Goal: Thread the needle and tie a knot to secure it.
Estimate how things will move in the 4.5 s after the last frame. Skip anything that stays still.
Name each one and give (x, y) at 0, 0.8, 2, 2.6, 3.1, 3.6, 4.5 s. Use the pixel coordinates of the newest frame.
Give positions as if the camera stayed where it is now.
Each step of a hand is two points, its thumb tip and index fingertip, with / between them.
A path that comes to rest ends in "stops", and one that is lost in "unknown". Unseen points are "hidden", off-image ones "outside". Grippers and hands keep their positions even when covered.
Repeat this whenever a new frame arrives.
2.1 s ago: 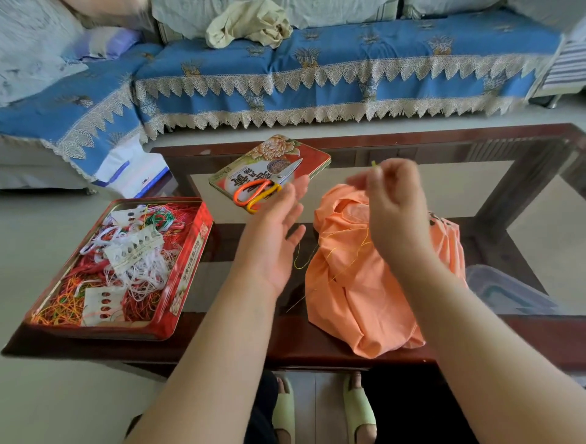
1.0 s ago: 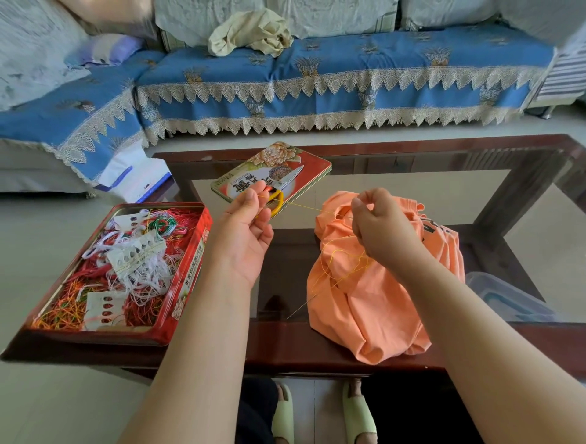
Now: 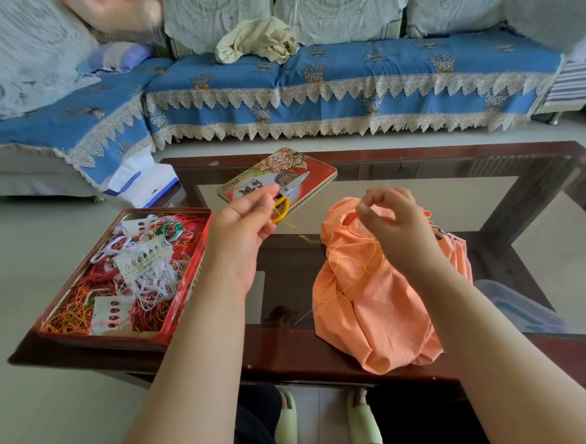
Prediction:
yellow thread: (339, 252) (343, 254) (342, 265) (341, 263) (341, 269) (361, 263) (337, 263)
left hand: (270, 199)/(278, 187) (335, 218)/(341, 204) (322, 203)/(326, 201) (331, 210)/(342, 201) (316, 206)/(329, 192) (344, 254)/(335, 251) (334, 229)/(334, 228)
right hand: (357, 206)/(359, 209) (337, 216)/(333, 225) (330, 212)/(326, 218) (331, 213)/(336, 224) (326, 221)/(331, 235) (336, 221)/(339, 225) (335, 234)/(337, 232)

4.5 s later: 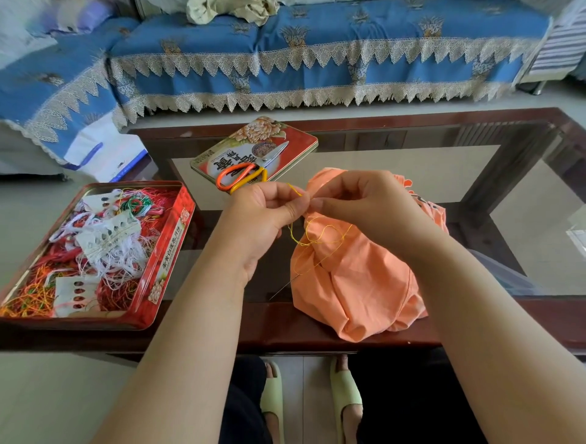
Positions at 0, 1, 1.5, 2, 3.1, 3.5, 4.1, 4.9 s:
yellow thread: (311, 233) (301, 227) (301, 220) (309, 226) (292, 224) (299, 224) (301, 228) (305, 231)
left hand: (307, 197)/(308, 197) (304, 182)/(282, 175) (308, 177)/(285, 168) (319, 192)/(290, 182) (292, 175)/(261, 181) (298, 173)/(265, 179) (302, 179)/(274, 177) (303, 172)/(283, 176)
right hand: (309, 202)/(312, 200) (310, 194)/(302, 200) (314, 186)/(313, 194) (309, 198)/(308, 183) (307, 187)/(300, 189) (308, 191)/(304, 196) (322, 179)/(311, 192) (319, 174)/(319, 183)

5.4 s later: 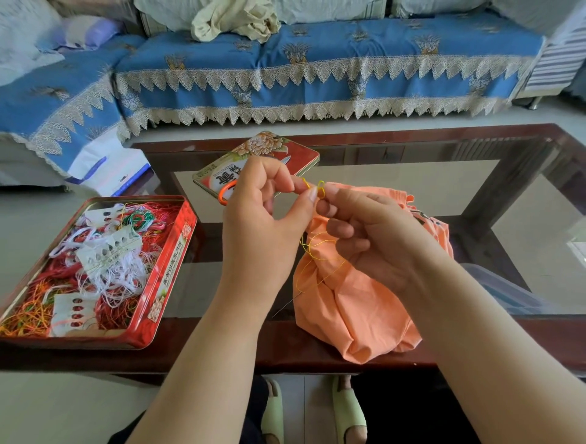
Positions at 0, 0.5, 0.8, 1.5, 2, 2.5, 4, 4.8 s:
yellow thread: (309, 247) (310, 248) (307, 247) (321, 259) (328, 258) stops
left hand: (312, 189)/(291, 190) (314, 190)/(290, 190) (310, 185)/(296, 172) (316, 190)/(316, 195) (298, 185)/(290, 158) (310, 210)/(323, 209) (323, 217)/(334, 239) (310, 201)/(310, 194)
right hand: (323, 191)/(314, 199) (324, 187)/(316, 192) (321, 189)/(317, 187) (325, 177)/(291, 208) (319, 202)/(324, 211) (328, 200)/(331, 206) (328, 206)/(333, 211) (325, 204)/(324, 208)

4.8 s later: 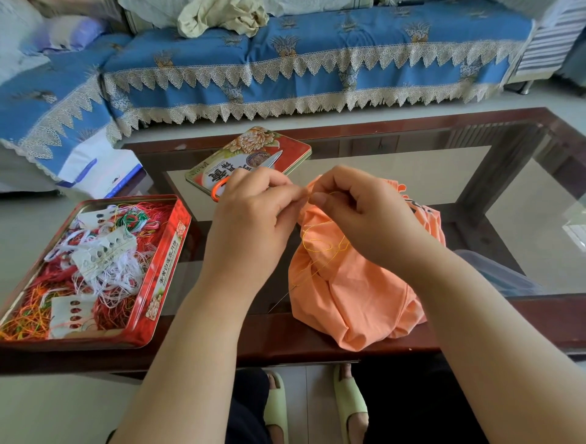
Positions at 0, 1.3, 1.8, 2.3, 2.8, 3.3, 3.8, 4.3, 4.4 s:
yellow thread: (322, 247) (321, 247) (320, 247) (321, 249) (322, 247) (297, 235) (282, 240) (260, 235) (267, 230)
sewing needle: (278, 301) (278, 301) (278, 301) (278, 301) (278, 301) (278, 301) (274, 308) (382, 135) (402, 130)
left hand: (300, 194)/(300, 186) (317, 202)/(296, 207) (306, 195)/(293, 200) (309, 200)/(290, 196) (296, 206)/(293, 179) (268, 218)/(265, 202) (230, 214)/(219, 207) (212, 229)/(206, 225) (210, 230)/(206, 225)
right hand: (314, 196)/(314, 200) (317, 196)/(319, 204) (316, 188)/(319, 199) (314, 191)/(317, 200) (323, 189)/(328, 195) (302, 216)/(304, 189) (280, 292)/(278, 294) (373, 153)/(370, 156) (392, 132)/(388, 135)

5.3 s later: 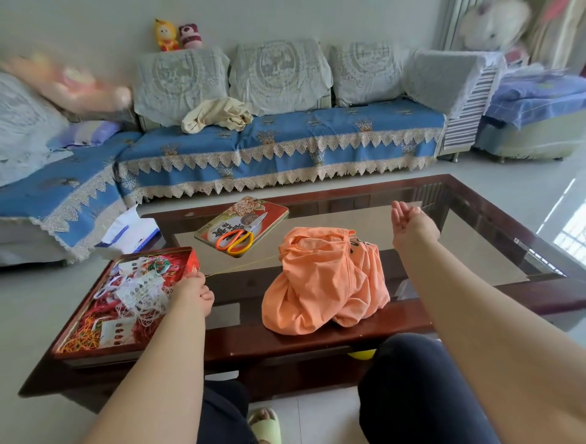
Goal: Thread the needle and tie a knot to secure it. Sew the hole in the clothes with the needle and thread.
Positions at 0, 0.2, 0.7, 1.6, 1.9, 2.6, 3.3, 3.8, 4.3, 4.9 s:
orange garment: (323, 279) (323, 279) (323, 279) (334, 282) (336, 278) (339, 267) stops
yellow thread: (284, 255) (297, 246) (362, 290) (392, 319) (390, 314) (386, 290) (385, 280) (382, 298) (381, 295) (381, 300)
sewing needle: (417, 205) (432, 212) (431, 219) (346, 223) (345, 215) (351, 210) (356, 199) (342, 207) (338, 210) (338, 222)
left hand: (201, 279)/(203, 276) (209, 260)/(208, 254) (336, 267)/(353, 256) (341, 245)/(335, 246) (339, 238)/(336, 236) (330, 224)/(336, 218) (334, 218)/(333, 221) (344, 222)/(342, 225) (343, 216)/(340, 223) (328, 220)/(326, 219)
right hand: (414, 207)/(403, 206) (422, 215)/(419, 213) (426, 227)/(424, 227) (345, 229)/(345, 233) (346, 221)/(345, 228) (356, 214)/(350, 206) (359, 203)/(361, 208) (345, 214)/(348, 213) (341, 215)/(346, 214) (341, 224)/(341, 224)

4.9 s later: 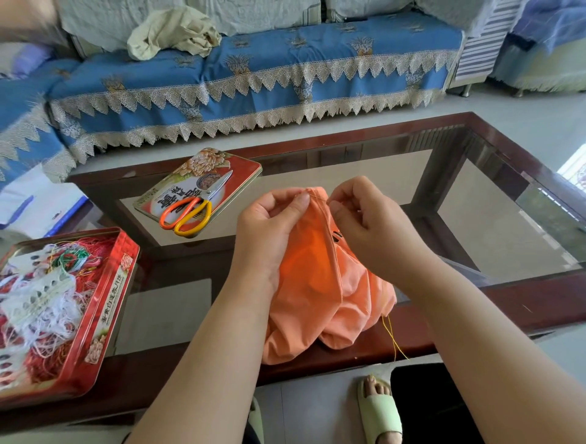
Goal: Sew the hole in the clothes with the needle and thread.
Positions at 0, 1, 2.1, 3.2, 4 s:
orange garment: (324, 279) (323, 280) (325, 281) (320, 281) (311, 284)
yellow thread: (392, 334) (393, 335) (379, 341) (356, 200) (372, 223)
sewing needle: (324, 203) (328, 204) (329, 178) (408, 161) (420, 179)
left hand: (309, 195)/(306, 192) (310, 193)/(313, 191) (326, 199)/(326, 199) (318, 230)/(321, 227) (315, 246)/(312, 242)
right hand: (331, 203)/(330, 202) (334, 203)/(333, 204) (340, 182)/(350, 182) (420, 155)/(413, 171) (421, 182)/(413, 190)

